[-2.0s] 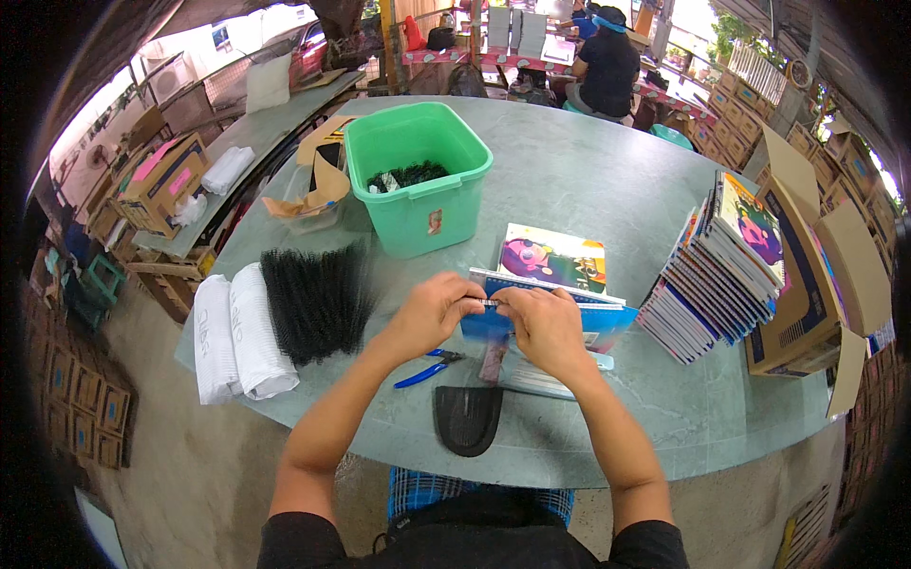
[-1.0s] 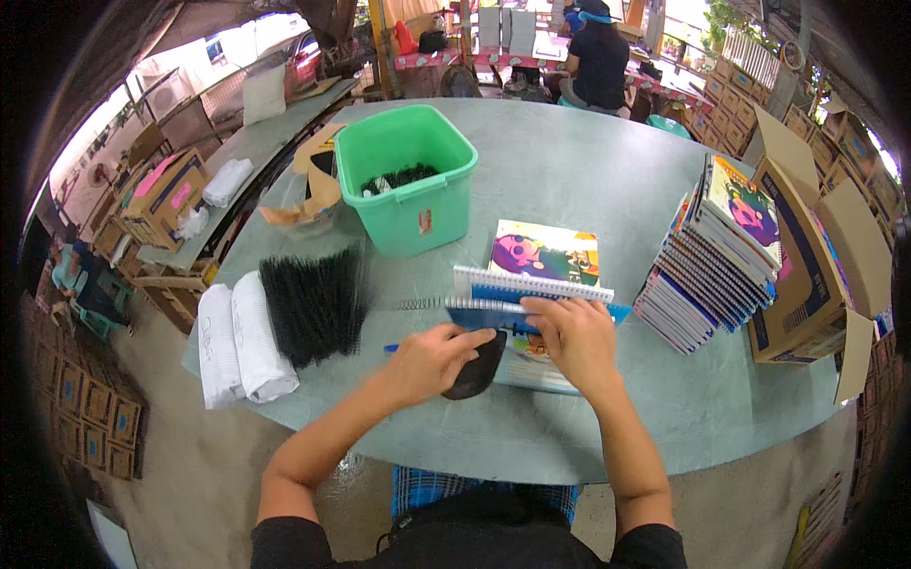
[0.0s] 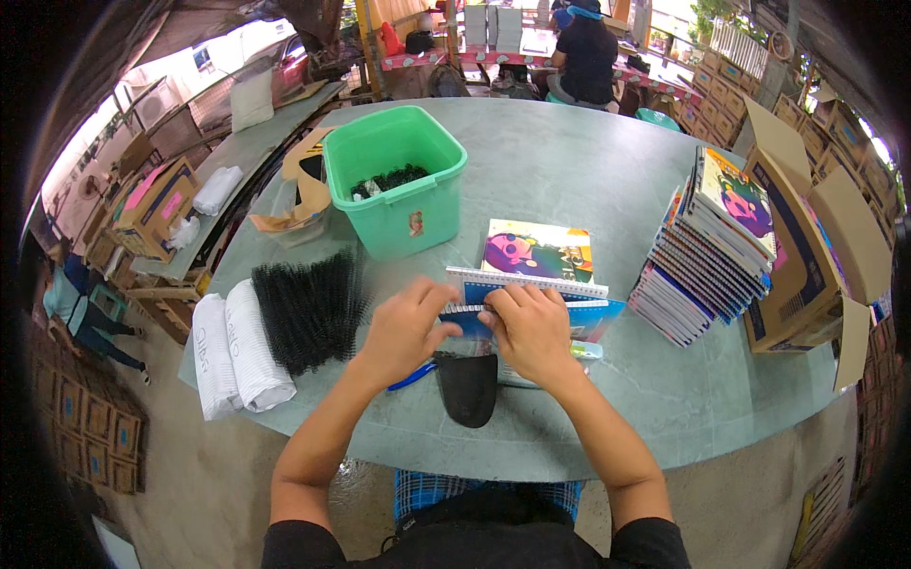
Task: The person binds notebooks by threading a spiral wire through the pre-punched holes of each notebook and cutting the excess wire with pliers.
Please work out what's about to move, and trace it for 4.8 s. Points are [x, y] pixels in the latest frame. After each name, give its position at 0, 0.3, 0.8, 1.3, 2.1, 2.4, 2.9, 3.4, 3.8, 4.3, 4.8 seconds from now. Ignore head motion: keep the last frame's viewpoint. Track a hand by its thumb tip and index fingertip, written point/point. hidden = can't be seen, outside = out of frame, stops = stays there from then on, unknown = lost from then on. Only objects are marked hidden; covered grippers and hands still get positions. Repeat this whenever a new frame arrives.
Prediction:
blue notebook with cartoon cover: [510, 321] [508, 321] [504, 315] [516, 318] [521, 322] [522, 324] [519, 323] [522, 321] [511, 319] [515, 318] [533, 317]
black rubber pad: [467, 388] [467, 388] [473, 393] [451, 308] [455, 404] [455, 404] [455, 404] [455, 404] [460, 416] [448, 303] [473, 299]
black spiral wire: [455, 307] [453, 307] [435, 295] [443, 300] [456, 308] [411, 312] [422, 309] [408, 317] [426, 308] hidden hidden
left hand: [456, 320]/[451, 306] [459, 313]/[451, 304] [474, 392]/[471, 354] [440, 313]/[452, 277] [468, 316]/[464, 301] [483, 341]/[473, 326] [476, 315]/[471, 305] [493, 337]/[479, 325] [467, 403]/[464, 373] [442, 303]/[432, 267] [462, 295]/[460, 261]
right hand: [490, 320]/[492, 305] [495, 317]/[493, 302] [492, 308]/[500, 299] [530, 316]/[529, 307] [500, 319]/[501, 310] [491, 318]/[495, 307] [500, 323]/[502, 309] [504, 323]/[499, 304] [498, 316]/[500, 296] [534, 319]/[528, 308] [571, 320]/[571, 312]

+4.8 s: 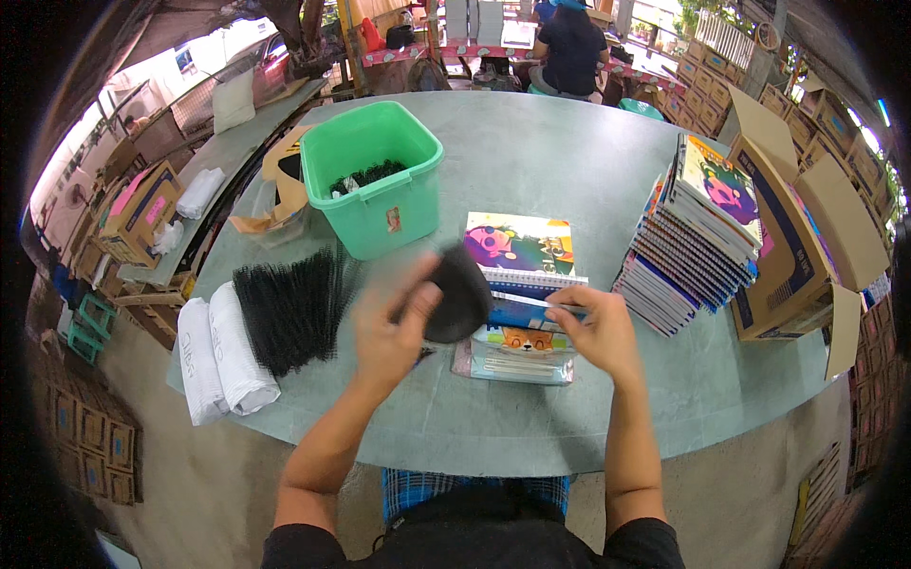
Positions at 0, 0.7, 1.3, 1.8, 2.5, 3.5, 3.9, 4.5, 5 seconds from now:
blue notebook with cartoon cover: [512, 312] [534, 313] [510, 305] [502, 316] [495, 311] [492, 312] [504, 308] [475, 304] [631, 159]
black rubber pad: [448, 294] [493, 324] [528, 325] [516, 409] stops
blue-handled pliers: [408, 361] [408, 361] [408, 361] [408, 361] [408, 361] [392, 320] [387, 348] [381, 340] [403, 331]
black spiral wire: hidden [465, 284] [485, 287] [477, 305] [492, 297] [506, 300] [521, 304] [487, 277] [696, 133]
left hand: [437, 291]/[434, 256] [482, 309]/[489, 280] [526, 314]/[534, 281] [536, 384]/[535, 361] [571, 336]/[579, 316] [428, 321]/[423, 328] [418, 317]/[438, 342] [408, 347]/[395, 327] [406, 338]/[393, 320]
right hand: [552, 313]/[552, 305] [548, 311]/[544, 306] [589, 295]/[548, 303] [546, 324]/[539, 311] [559, 338]/[554, 330] [435, 297]/[412, 287] [436, 295]/[439, 282] [487, 276]/[499, 212] [720, 205]/[726, 181]

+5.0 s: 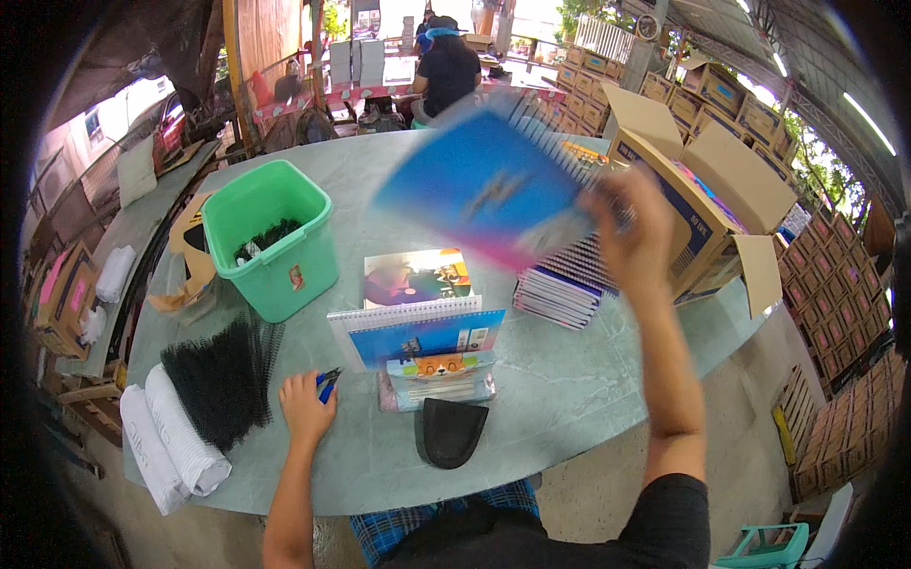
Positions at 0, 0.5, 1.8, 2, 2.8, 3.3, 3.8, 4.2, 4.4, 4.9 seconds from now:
blue notebook with cartoon cover: [487, 185] [600, 175] stops
blue notebook with cartoon cover: [420, 336] [420, 336] [408, 329] [392, 351] [387, 340] [413, 338] [411, 341] [433, 335] [442, 334] [436, 345]
blue-handled pliers: [327, 383] [330, 381] [308, 391] stops
black spiral wire: [555, 142] [566, 167] hidden hidden hidden hidden hidden hidden hidden hidden
black spiral wire: hidden hidden [248, 351] [284, 349] [263, 422] [341, 396] [313, 372] [331, 355] [333, 354] [337, 346]
left hand: [332, 390]/[316, 376] [335, 391]/[318, 377] [248, 336]/[245, 340] [282, 359]/[278, 351] [282, 378]/[272, 347] [364, 393]/[342, 336] [330, 361]/[326, 355] [338, 347]/[339, 349] [346, 346]/[339, 343] [342, 348]/[348, 344]
right hand: [589, 200]/[591, 177] [575, 160]/[580, 162] [369, 329]/[370, 312] [382, 345]/[375, 311] [364, 345]/[366, 325] [372, 358]/[371, 336] [347, 364]/[366, 343] [367, 352]/[362, 339] [366, 356]/[366, 343] [374, 338]/[367, 330]

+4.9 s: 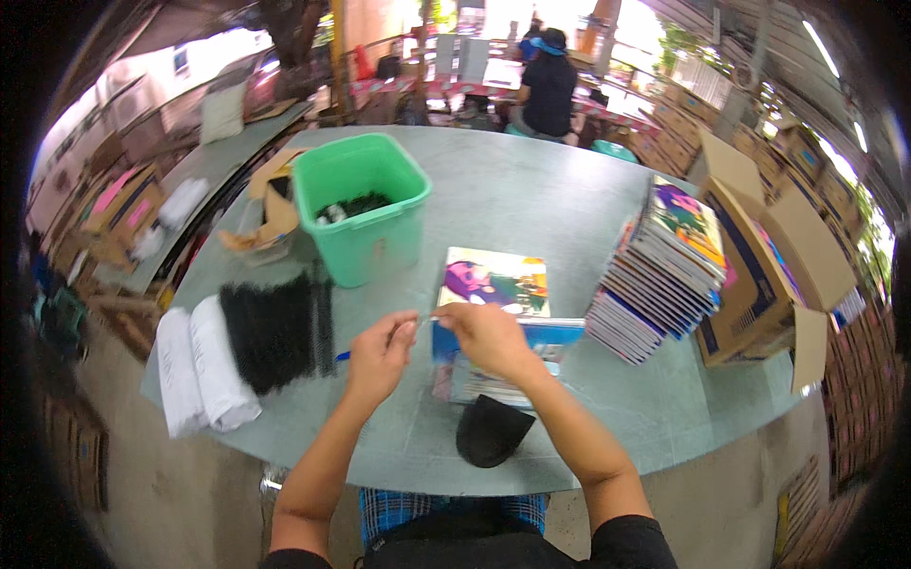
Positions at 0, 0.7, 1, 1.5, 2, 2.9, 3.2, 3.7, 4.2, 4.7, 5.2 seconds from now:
blue notebook with cartoon cover: [507, 344] [507, 346] [504, 340] [502, 340] [493, 335] [484, 331] [487, 329] [481, 329] [485, 328] [464, 347] [480, 340]
black rubber pad: [492, 431] [492, 431] [492, 431] [490, 431] [377, 320] [443, 365] [456, 385] [464, 377] [494, 352] [488, 423] [460, 433]
black spiral wire: [406, 323] [392, 339] [388, 340] [393, 326] [414, 322] [448, 309] [469, 304] [472, 311] [478, 307] [446, 334] [442, 328]
left hand: [411, 326]/[416, 324] [423, 333]/[415, 322] [405, 334]/[395, 336] [490, 425]/[479, 399] [384, 343]/[384, 308] [419, 352]/[429, 327] [448, 353]/[459, 330] [455, 354]/[463, 328] [477, 331]/[483, 303] [484, 396]/[473, 383] [490, 349]/[487, 323]
right hand: [444, 324]/[439, 315] [450, 333]/[443, 324] [438, 326]/[446, 317] [441, 324]/[443, 305] [486, 334]/[490, 326] [492, 346]/[484, 322] [533, 342]/[531, 330] [515, 345]/[514, 330] [512, 359]/[507, 334] [508, 347]/[509, 329] [507, 353]/[508, 339]

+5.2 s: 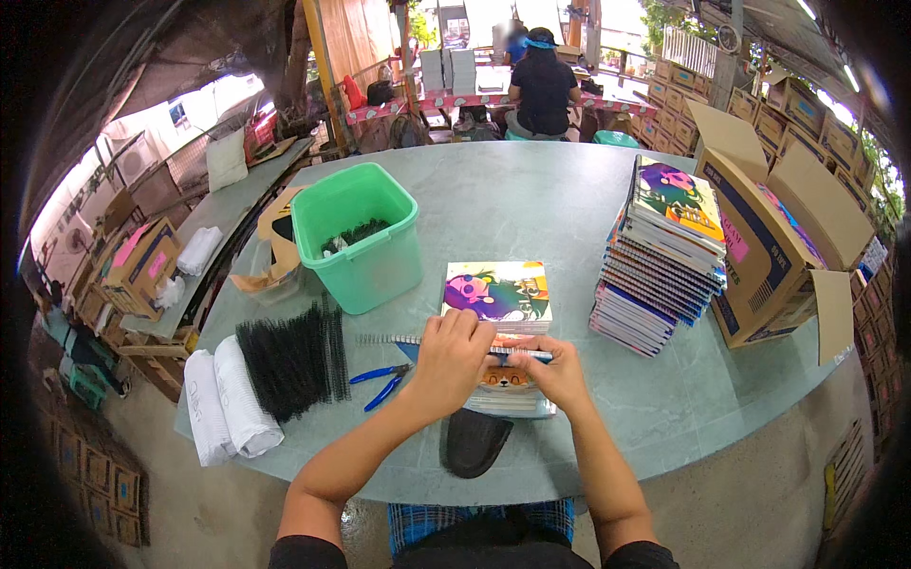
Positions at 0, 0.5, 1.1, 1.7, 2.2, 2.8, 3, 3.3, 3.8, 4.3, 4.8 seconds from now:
blue notebook with cartoon cover: [481, 353] [490, 351] [493, 353] [473, 358] [489, 342] [489, 349] [489, 347] [492, 349] [493, 351] [479, 344] [505, 296]
blue-handled pliers: [384, 381] [384, 381] [384, 381] [384, 381] [385, 388] [390, 361] [388, 363] [389, 363] [377, 368] [384, 386] [385, 386]
black spiral wire: [441, 344] [458, 347] [470, 348] [469, 338] [477, 322] [486, 334] [489, 334] [500, 341] [505, 342] [467, 328] [539, 264]
left hand: [490, 361]/[484, 335] [488, 355]/[482, 338] [507, 356]/[500, 332] [545, 369]/[546, 351] [388, 403]/[388, 379] [423, 370]/[425, 368] [421, 373]/[420, 373] [425, 373]/[423, 373] [416, 373]/[415, 378] [419, 378]/[425, 376] [405, 394]/[394, 377]
right hand: [509, 363]/[510, 349] [514, 351]/[514, 334] [533, 352]/[530, 340] [540, 359]/[541, 343] [436, 332]/[427, 315] [436, 339]/[406, 332] [434, 340]/[404, 334] [435, 343]/[404, 337] [434, 343]/[427, 330] [401, 283]/[408, 260] [522, 259]/[512, 227]

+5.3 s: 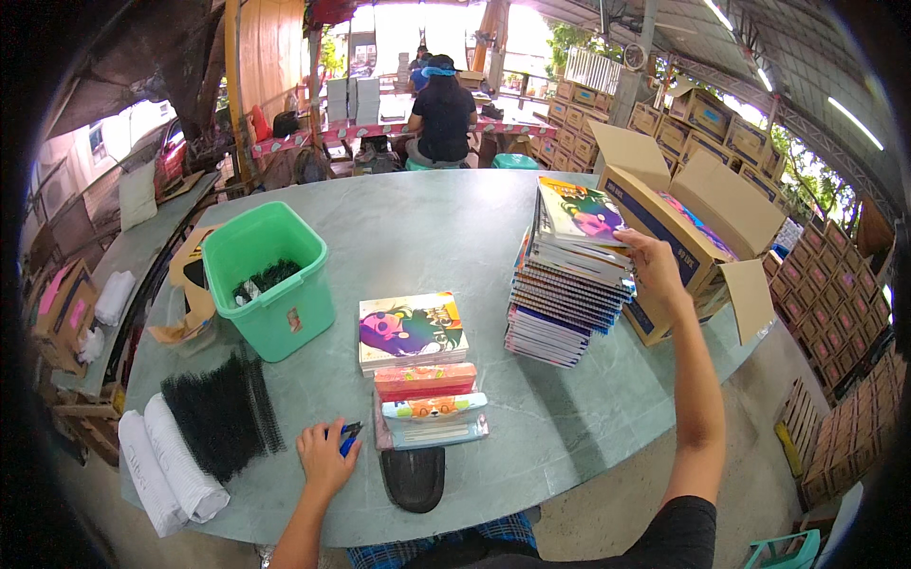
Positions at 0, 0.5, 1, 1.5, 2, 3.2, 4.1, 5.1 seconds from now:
bunch of unbound cartoon notebooks: [411, 327] [411, 327] [411, 327] [414, 324] [364, 330] [426, 375] [419, 388] [418, 371]
blue-handled pliers: [347, 437] [346, 440] [342, 437] [337, 435] [315, 444] stops
left hand: [358, 444]/[341, 423] [359, 449]/[339, 428] [362, 447]/[341, 425] [360, 443]/[337, 422] [361, 374]/[336, 342] [356, 356]/[363, 343] [228, 408]/[224, 409] [345, 395]/[338, 384]
right hand: [638, 246]/[624, 229] [624, 251]/[617, 241] [398, 366]/[369, 342] [397, 364]/[378, 347] [417, 328]/[418, 296] [473, 339]/[473, 350] [381, 402]/[365, 391] [359, 398]/[363, 387]

